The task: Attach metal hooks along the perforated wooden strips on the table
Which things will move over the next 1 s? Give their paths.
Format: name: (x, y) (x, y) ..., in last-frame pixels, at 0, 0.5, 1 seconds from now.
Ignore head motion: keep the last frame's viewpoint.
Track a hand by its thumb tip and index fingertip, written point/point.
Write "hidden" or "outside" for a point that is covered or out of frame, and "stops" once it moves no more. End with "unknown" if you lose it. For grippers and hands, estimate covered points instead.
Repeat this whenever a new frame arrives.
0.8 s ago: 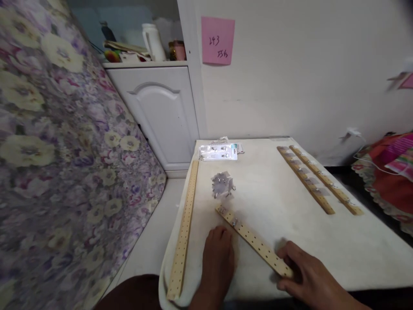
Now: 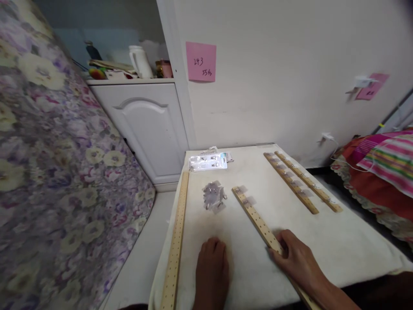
left hand: (221, 254)/(228, 253) (222, 245)/(225, 242) (220, 208)/(220, 205)
right hand: (273, 248)/(279, 247) (265, 236)/(272, 235) (274, 228)/(274, 233)

